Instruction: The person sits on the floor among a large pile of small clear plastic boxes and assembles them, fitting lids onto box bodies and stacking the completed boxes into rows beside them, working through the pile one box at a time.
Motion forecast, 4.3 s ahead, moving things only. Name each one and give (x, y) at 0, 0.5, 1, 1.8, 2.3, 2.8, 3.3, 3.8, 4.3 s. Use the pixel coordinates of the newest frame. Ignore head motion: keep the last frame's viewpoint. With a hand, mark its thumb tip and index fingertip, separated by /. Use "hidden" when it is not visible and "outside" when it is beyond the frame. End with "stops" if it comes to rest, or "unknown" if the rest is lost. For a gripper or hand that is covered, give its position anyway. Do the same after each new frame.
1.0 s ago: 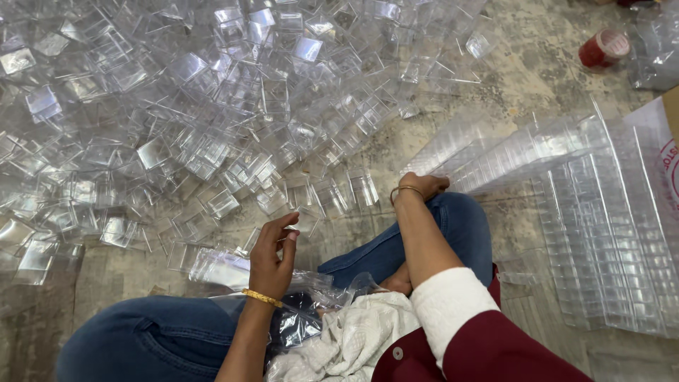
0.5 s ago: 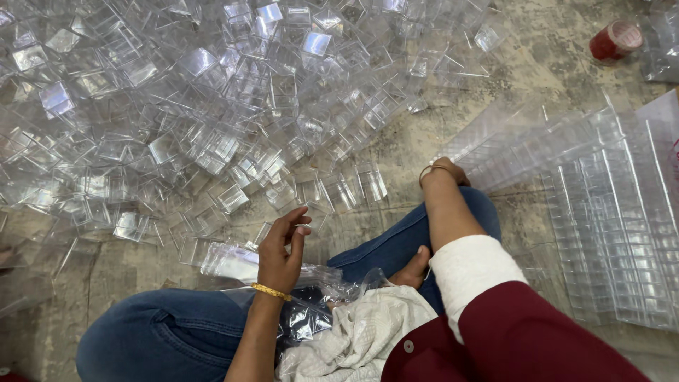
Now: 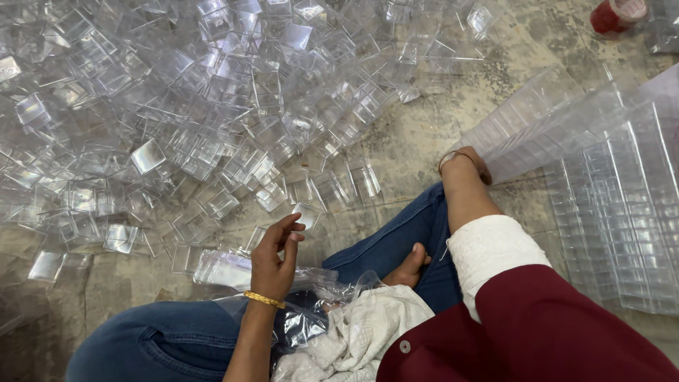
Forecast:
long stack of clear plastic boxes: (571, 132) (538, 148) stops
small clear plastic box: (364, 180) (364, 180) (356, 191) (388, 175) (292, 367) (310, 367) (357, 267) (359, 232) (339, 226)
small clear plastic box: hidden hidden hidden hidden (319, 250) (328, 241) (316, 243) (350, 260) (337, 246)
left hand: (296, 234)/(297, 215) (291, 231)/(292, 214) (245, 213)/(219, 202) (219, 200)/(183, 194) (257, 189)/(257, 176) (331, 254)/(310, 241) (309, 238)/(293, 222) (356, 265)/(330, 227) (320, 240)/(331, 218)
right hand: (449, 156)/(470, 157) (403, 148)/(417, 128) (359, 209)/(353, 164) (397, 185)/(400, 154) (323, 372)/(274, 331) (352, 373)/(316, 324) (370, 287)/(364, 235) (367, 241)/(372, 205) (395, 195)/(381, 188)

